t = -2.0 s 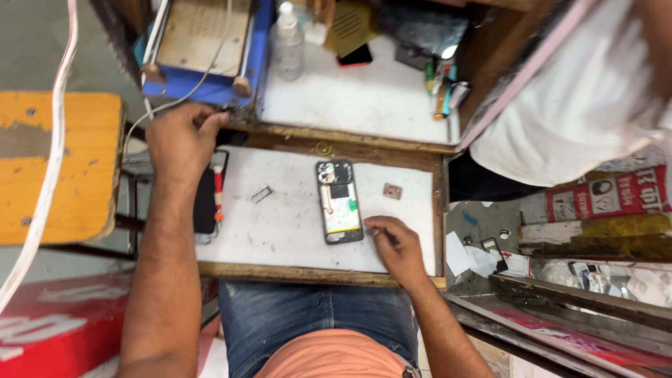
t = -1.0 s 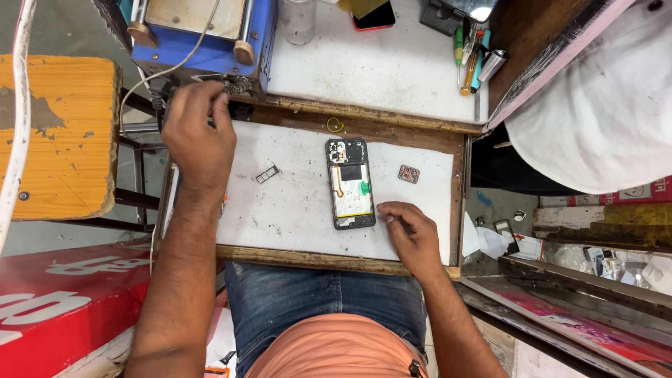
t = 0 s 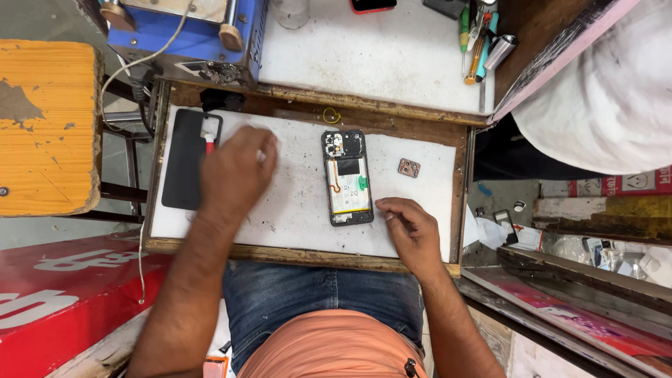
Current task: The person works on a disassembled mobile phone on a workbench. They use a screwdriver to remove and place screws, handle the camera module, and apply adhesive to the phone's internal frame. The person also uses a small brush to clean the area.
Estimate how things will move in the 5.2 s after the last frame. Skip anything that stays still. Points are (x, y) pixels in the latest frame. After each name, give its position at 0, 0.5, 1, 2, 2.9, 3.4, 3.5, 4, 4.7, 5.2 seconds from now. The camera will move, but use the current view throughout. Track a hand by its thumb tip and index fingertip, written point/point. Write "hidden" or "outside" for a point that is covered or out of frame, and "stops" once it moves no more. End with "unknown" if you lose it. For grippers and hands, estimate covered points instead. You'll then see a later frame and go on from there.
red precision screwdriver: (209, 150) (211, 154) (273, 165) (297, 188) (296, 191) (305, 202) (311, 210) (320, 209) (307, 196) (321, 210)
left hand: (271, 141)/(268, 142) (225, 175)/(201, 146) (286, 168)/(251, 138) (314, 188)/(285, 157) (313, 193)/(283, 163) (322, 205)/(294, 180) (331, 208)/(307, 189) (333, 214)/(321, 188) (324, 198)/(291, 165) (342, 216)/(311, 187)
right hand: (390, 216)/(381, 205) (381, 215)/(375, 203) (377, 213)/(369, 201) (378, 215)/(368, 203) (381, 215)/(369, 204) (380, 214)/(368, 203) (380, 215)/(369, 203) (380, 215)/(369, 203) (341, 230)/(345, 214) (341, 229)/(348, 220)

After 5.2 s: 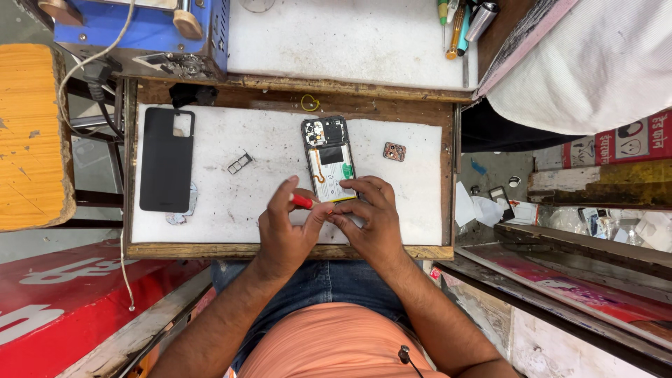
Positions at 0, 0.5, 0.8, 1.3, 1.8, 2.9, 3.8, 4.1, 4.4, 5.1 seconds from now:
red precision screwdriver: (306, 203) (311, 209) (295, 202) (306, 205) hidden hidden hidden hidden (325, 191) (191, 94)
left hand: (330, 207)/(295, 179) (335, 211)/(310, 200) (316, 203)/(288, 187) (325, 211)/(303, 191) (330, 222)/(338, 207) (316, 223)/(338, 206) (324, 218)/(346, 207) (326, 222)/(352, 209) (328, 222)/(350, 206) (196, 90)/(189, 68)
right hand: (332, 220)/(338, 210) (332, 221)/(340, 191) (368, 195)/(366, 177) (380, 195)/(371, 182) (378, 195)/(370, 186) outside (366, 204)/(361, 192) (358, 211)/(358, 195) (353, 217)/(356, 199) (349, 215)/(348, 202)

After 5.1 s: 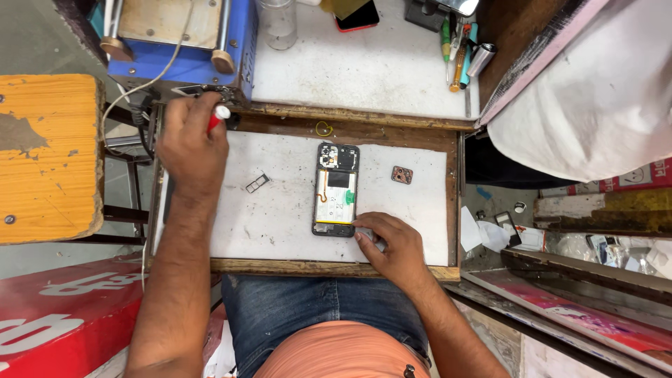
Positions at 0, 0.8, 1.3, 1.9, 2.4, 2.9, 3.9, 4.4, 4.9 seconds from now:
red precision screwdriver: (215, 120) (219, 111) (303, 193) (278, 178) (295, 204) (305, 210) (310, 216) hidden hidden
left hand: (220, 116)/(216, 97) (217, 105)/(213, 99) (302, 198)/(296, 192) (288, 181)/(265, 153) (305, 205)/(281, 170) (318, 213)/(294, 180) (323, 221)/(300, 190) (346, 243)/(371, 230) (339, 245)/(367, 229)

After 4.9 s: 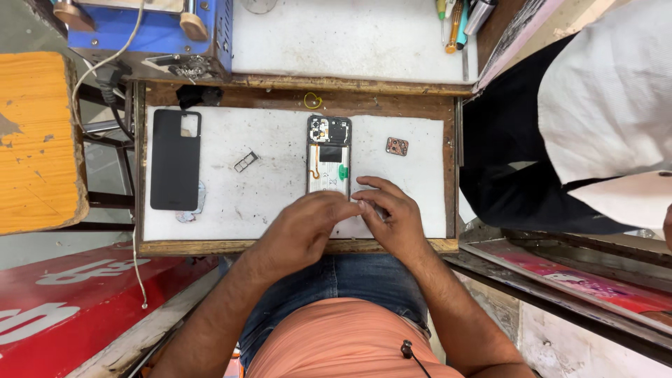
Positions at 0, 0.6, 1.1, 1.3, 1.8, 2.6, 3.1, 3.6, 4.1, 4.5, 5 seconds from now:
red precision screwdriver: hidden (336, 198) (342, 211) (344, 212) (349, 216) (304, 197) (277, 166) (296, 108) (298, 111) (286, 118) (300, 113)
left hand: (334, 222)/(361, 204) (348, 216)/(361, 197) (353, 220)/(373, 213) (350, 227)/(370, 211) (355, 227)/(376, 216) (316, 203)/(289, 169) (291, 169)/(250, 133) (306, 113)/(283, 75) (307, 116)/(288, 81) (298, 122)/(275, 87) (312, 120)/(293, 85)
right hand: (362, 204)/(357, 193) (359, 208)/(353, 190) (351, 203)/(348, 178) (349, 205)/(347, 177) (353, 211)/(349, 182) (356, 203)/(353, 190) (354, 203)/(352, 191) (347, 207)/(346, 192) stops

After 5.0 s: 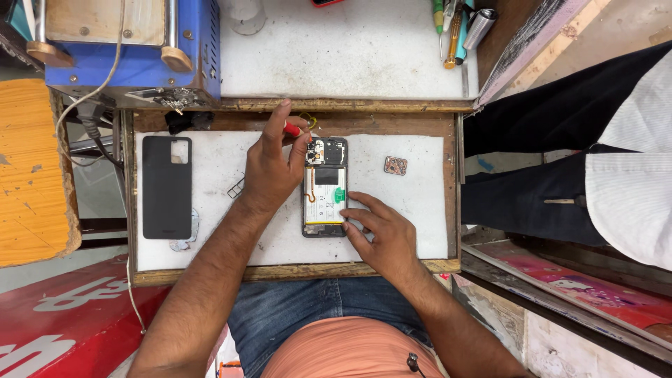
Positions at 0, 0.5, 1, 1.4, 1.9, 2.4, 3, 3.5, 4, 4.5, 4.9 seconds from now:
red precision screwdriver: (295, 131) (314, 131) (314, 126) (312, 120) (317, 126) (265, 139) (284, 126) (268, 126) (260, 125) stops
left hand: (307, 137)/(287, 105) (318, 135)/(327, 104) (318, 129)/(330, 99) (323, 126)/(325, 100) (323, 131)/(326, 98) (278, 138)/(244, 106) (298, 122)/(274, 92) (281, 117)/(246, 88) (271, 113)/(230, 86) (274, 120)/(236, 90) (274, 119)/(236, 90)
right hand: (346, 225)/(344, 212) (346, 226)/(344, 211) (346, 226)/(345, 212) (346, 224)/(344, 209) (347, 222)/(346, 209) (354, 219)/(350, 207) (355, 215)/(351, 206) (355, 215)/(352, 205) (331, 147)/(330, 137) (321, 139)/(321, 134) (323, 138)/(322, 135)

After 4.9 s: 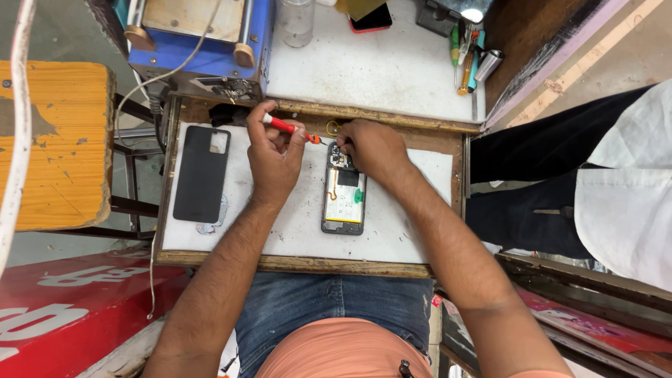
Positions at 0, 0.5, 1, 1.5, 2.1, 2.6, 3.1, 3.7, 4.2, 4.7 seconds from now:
red precision screwdriver: (291, 129) (292, 131) (292, 131) (287, 131) (318, 139) (315, 137) (312, 137) (294, 130) (295, 131) (302, 137)
left hand: (304, 123)/(274, 93) (304, 120)/(274, 90) (306, 123)/(275, 92) (297, 126)/(267, 97) (332, 136)/(315, 108) (330, 132)/(313, 105) (324, 128)/(304, 100) (307, 120)/(279, 91) (308, 123)/(280, 94) (314, 135)/(290, 106)
right hand: (342, 147)/(341, 144) (348, 148)/(341, 136) (342, 143)/(337, 136) (342, 149)/(338, 145) (348, 139)/(345, 124) (348, 139)/(341, 124) (347, 152)/(336, 138) (343, 145)/(336, 136) (347, 154)/(339, 145) (348, 158)/(338, 151)

